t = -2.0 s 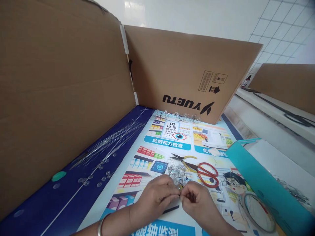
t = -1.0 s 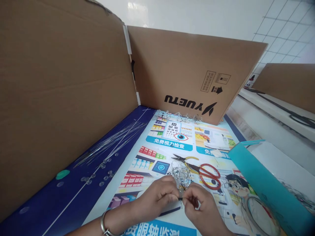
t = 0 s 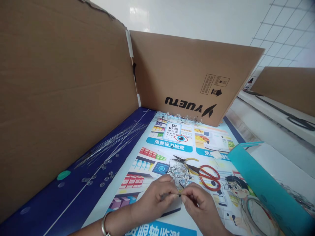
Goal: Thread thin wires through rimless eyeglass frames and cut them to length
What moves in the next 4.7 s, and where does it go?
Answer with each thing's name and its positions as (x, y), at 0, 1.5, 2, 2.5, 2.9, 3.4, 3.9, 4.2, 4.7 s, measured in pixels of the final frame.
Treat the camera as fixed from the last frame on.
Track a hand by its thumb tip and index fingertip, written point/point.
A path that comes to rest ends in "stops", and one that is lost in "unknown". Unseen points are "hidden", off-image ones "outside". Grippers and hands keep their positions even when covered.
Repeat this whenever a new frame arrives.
bundle of silver wire frames: (180, 176) (174, 168) (178, 174) stops
left hand: (177, 196)/(179, 199) (171, 184)/(169, 192) (174, 189)/(173, 197) (176, 195)/(174, 204) (175, 194)/(174, 202) (173, 192)/(174, 200) (173, 194)/(174, 202) stops
right hand: (185, 198)/(183, 202) (188, 199)/(189, 202) (185, 197)/(181, 195) (187, 198)/(184, 204) (189, 201)/(189, 207) (189, 197)/(184, 194) (187, 199)/(181, 195) (187, 198)/(184, 203) (187, 200)/(186, 201)

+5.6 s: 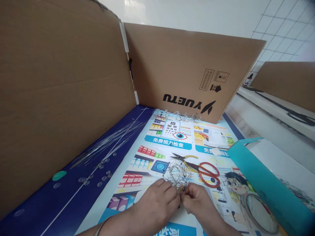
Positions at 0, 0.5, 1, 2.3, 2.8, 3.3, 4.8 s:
left hand: (176, 201)/(176, 205) (176, 199)/(176, 204) (175, 194)/(179, 201) (173, 192)/(175, 196) (174, 195)/(177, 200) (176, 194)/(182, 197) (174, 195)/(175, 202)
right hand: (183, 198)/(184, 199) (184, 200)/(184, 200) (184, 198)/(187, 200) (187, 203)/(185, 201) (184, 198)/(186, 199) (184, 197)/(185, 199) (188, 204)/(187, 208)

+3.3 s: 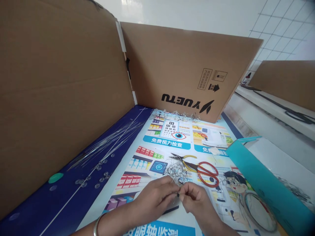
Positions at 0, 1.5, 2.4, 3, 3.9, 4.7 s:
left hand: (174, 195)/(180, 197) (172, 195)/(173, 202) (174, 196)/(178, 198) (172, 196)/(174, 202) (171, 200)/(173, 206) (172, 192)/(173, 198)
right hand: (182, 198)/(183, 200) (186, 204)/(185, 209) (182, 201)/(179, 205) (184, 200)/(180, 206) (178, 215)/(179, 221) (184, 197)/(179, 199)

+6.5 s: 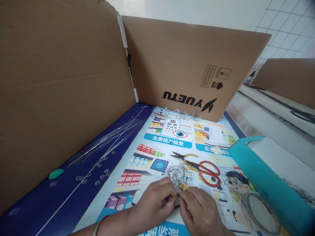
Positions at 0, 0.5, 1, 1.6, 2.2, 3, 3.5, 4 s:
left hand: (172, 196)/(174, 204) (173, 194)/(176, 201) (174, 194)/(177, 200) (170, 190)/(175, 197) (174, 193)/(177, 200) (176, 196)/(182, 197) (175, 194)/(180, 197) (173, 194)/(177, 199)
right hand: (184, 199)/(181, 195) (186, 197)/(181, 198) (185, 197)/(182, 202) (185, 194)/(188, 198) (182, 198)/(184, 202) (184, 196)/(186, 200) (184, 197)/(183, 201) (184, 199)/(182, 201)

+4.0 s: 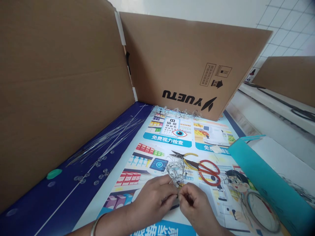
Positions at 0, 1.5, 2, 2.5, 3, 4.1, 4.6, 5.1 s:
left hand: (173, 193)/(176, 198) (173, 193)/(180, 190) (174, 194)/(179, 197) (170, 192)/(174, 196) (172, 192)/(176, 196) (172, 193)/(173, 198) (169, 198)/(172, 201) (168, 199)/(173, 201)

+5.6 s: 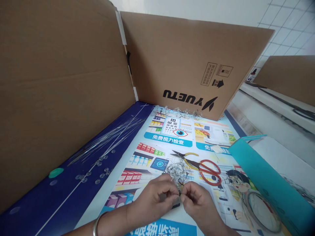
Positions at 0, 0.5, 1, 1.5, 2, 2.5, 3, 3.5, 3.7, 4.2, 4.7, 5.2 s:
left hand: (175, 196)/(177, 200) (175, 194)/(179, 199) (176, 193)/(175, 199) (175, 193)/(172, 198) (172, 193)/(171, 196) (174, 193)/(174, 199) (171, 194)/(173, 199) (175, 190)/(177, 196) (174, 191)/(176, 196) (172, 193)/(175, 199) (169, 191)/(171, 195) (169, 193)/(174, 198)
right hand: (184, 199)/(185, 200) (181, 198)/(185, 200) (180, 195)/(185, 201) (180, 194)/(183, 198) (183, 192)/(184, 198) (180, 199)/(183, 204) (183, 195)/(185, 202) (184, 195)/(183, 200) (184, 195)/(183, 201) (185, 200)/(183, 205) (185, 196)/(183, 201) (185, 195)/(180, 197)

